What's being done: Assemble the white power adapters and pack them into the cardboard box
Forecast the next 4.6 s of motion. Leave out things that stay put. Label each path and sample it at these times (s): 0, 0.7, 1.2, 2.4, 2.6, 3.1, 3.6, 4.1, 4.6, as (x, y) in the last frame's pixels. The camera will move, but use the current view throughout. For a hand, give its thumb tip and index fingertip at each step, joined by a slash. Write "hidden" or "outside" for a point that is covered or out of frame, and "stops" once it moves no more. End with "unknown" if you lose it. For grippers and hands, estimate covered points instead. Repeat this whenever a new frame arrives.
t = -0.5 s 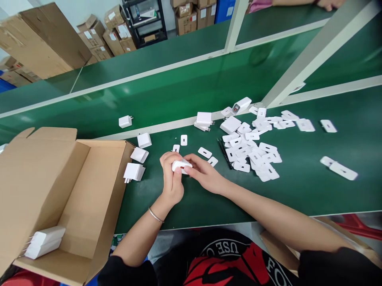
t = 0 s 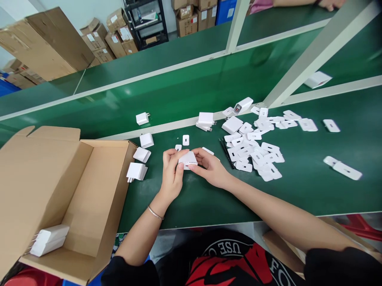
white power adapter: (188, 160) (187, 159) (186, 160) (172, 168) (109, 188) (56, 231) (52, 230) stops
white power adapter: (206, 118) (206, 118) (206, 118) (206, 118) (206, 118) (206, 118) (206, 118) (206, 119) (180, 150)
white slotted cover plate: (208, 151) (208, 151) (208, 151) (208, 151) (208, 151) (208, 151) (193, 156) (197, 155) (199, 149)
left hand: (181, 164)/(188, 152) (179, 160)/(187, 155) (178, 161)/(185, 156) (182, 174)/(169, 157) (124, 189)/(107, 176) (70, 221)/(58, 224) (90, 175)/(86, 166) (204, 128)/(205, 114) (194, 152)/(179, 143)
right hand: (187, 167)/(187, 158) (186, 165)/(187, 158) (198, 156)/(185, 156) (185, 182)/(178, 157) (194, 164)/(191, 150) (203, 161)/(202, 153) (201, 159)/(191, 156) (200, 159)/(199, 154) (201, 154)/(199, 145)

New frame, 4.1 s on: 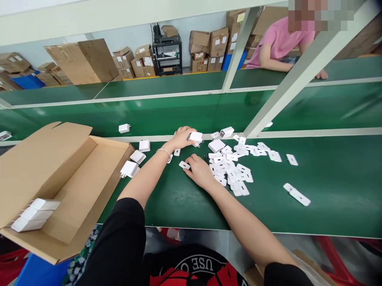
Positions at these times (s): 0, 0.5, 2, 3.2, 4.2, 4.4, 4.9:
white power adapter: (196, 137) (169, 154) (173, 163) stops
white slotted cover plate: (184, 165) (187, 160) (174, 169) stops
left hand: (194, 144)/(196, 133) (179, 158)/(169, 149) (167, 164)/(176, 159) (166, 164)/(177, 164) (163, 167)/(177, 161) (169, 168)/(177, 161) (166, 168)/(177, 161)
right hand: (186, 169)/(186, 164) (187, 164)/(187, 157) (174, 165)/(175, 159) (172, 169)/(173, 161) (175, 167)/(174, 158) stops

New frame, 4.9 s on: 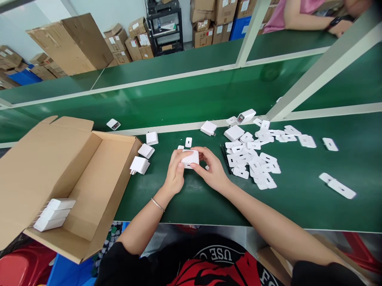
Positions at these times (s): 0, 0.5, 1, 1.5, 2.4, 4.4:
white power adapter: (190, 159) (190, 159) (189, 158) (120, 175) (94, 180) (59, 205)
white power adapter: hidden hidden outside outside outside (112, 159)
left hand: (181, 164)/(193, 155) (188, 167)/(193, 155) (188, 162)/(191, 149) (138, 175)/(121, 164) (94, 184)/(93, 177) (121, 164)/(106, 155)
right hand: (190, 164)/(191, 151) (190, 166)/(189, 153) (190, 164)/(189, 147) (186, 179)/(182, 158) (188, 171)/(184, 160) (216, 168)/(212, 165)

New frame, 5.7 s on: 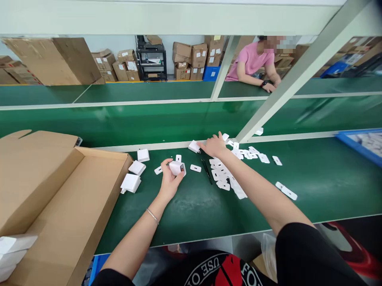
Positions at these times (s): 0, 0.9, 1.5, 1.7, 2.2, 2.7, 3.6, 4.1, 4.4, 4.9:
white power adapter: (177, 168) (171, 172) (176, 174) (176, 173) (175, 166) (156, 163) (180, 164) (185, 165) stops
white power adapter: (78, 141) (78, 141) (78, 141) (78, 141) (78, 141) (152, 135) (166, 153) stops
white slotted cover plate: (196, 168) (194, 168) (181, 173) (180, 172) (179, 169) (163, 166) (181, 167) (183, 171) (184, 172) hidden
left hand: (183, 170)/(171, 159) (169, 162)/(180, 165) (176, 166)/(177, 169) (181, 173)/(178, 169) (180, 169)/(178, 164) (159, 163)/(159, 161) (175, 166)/(181, 160) (176, 169)/(184, 164) (178, 172)/(185, 162) (177, 171)/(179, 160)
right hand: (195, 142)/(204, 145) (195, 171)/(194, 166) (182, 177)/(176, 171) (182, 176)/(175, 171) (180, 161)/(173, 162) (154, 140)/(154, 131) (183, 162)/(180, 165) (182, 169)/(180, 164) (183, 168)/(180, 161) (183, 172)/(179, 161)

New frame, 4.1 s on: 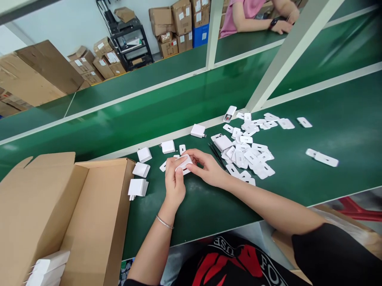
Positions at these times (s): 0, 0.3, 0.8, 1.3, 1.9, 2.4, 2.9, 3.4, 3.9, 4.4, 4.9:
white power adapter: (186, 164) (187, 164) (183, 164) (179, 165) (56, 242) hidden hidden hidden hidden hidden hidden
white power adapter: (168, 147) (168, 147) (168, 147) (168, 147) (168, 147) (168, 147) (168, 147) (175, 145) (165, 168) (187, 174) (185, 172)
white slotted cover plate: hidden hidden hidden hidden hidden hidden hidden (239, 151) (192, 167) (188, 172) (201, 164)
left hand: (179, 168)/(187, 159) (182, 171)/(188, 157) (180, 170)/(180, 156) (171, 161)/(178, 147) (71, 237)/(61, 233) (61, 242)/(55, 239) (164, 161)/(160, 149) (178, 149)/(174, 141) (152, 163)/(165, 159) (179, 173)/(191, 164) (173, 173)/(186, 165)
right hand: (185, 166)/(183, 159) (186, 165)/(182, 156) (186, 170)/(180, 157) (185, 176)/(178, 151) (186, 170)/(181, 162) (192, 156)/(187, 145) (197, 153)/(196, 149) (231, 156)/(234, 148) (192, 177)/(193, 158) (186, 178)/(188, 166) (195, 162)/(199, 166)

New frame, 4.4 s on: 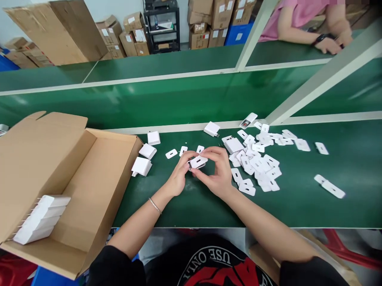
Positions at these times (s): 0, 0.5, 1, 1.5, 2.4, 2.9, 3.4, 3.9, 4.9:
white slotted cover plate: (198, 162) (212, 158) (204, 167) (197, 167) (197, 165) (193, 166) (191, 165) (194, 164) (193, 170)
left hand: (188, 161)/(200, 156) (182, 160)/(196, 156) (193, 163)/(203, 164) (199, 166)/(202, 164) (190, 160)/(199, 162) (190, 161)/(198, 161) (189, 163)/(195, 158) (190, 161)/(197, 155) (187, 166)/(198, 158)
right hand: (193, 168)/(200, 156) (207, 154)/(209, 160) (198, 161)/(202, 167) (199, 158)/(198, 165) (201, 155)/(199, 163) (196, 157)/(197, 159) (193, 161)/(191, 159) (197, 157)/(195, 157) (195, 165)/(191, 158)

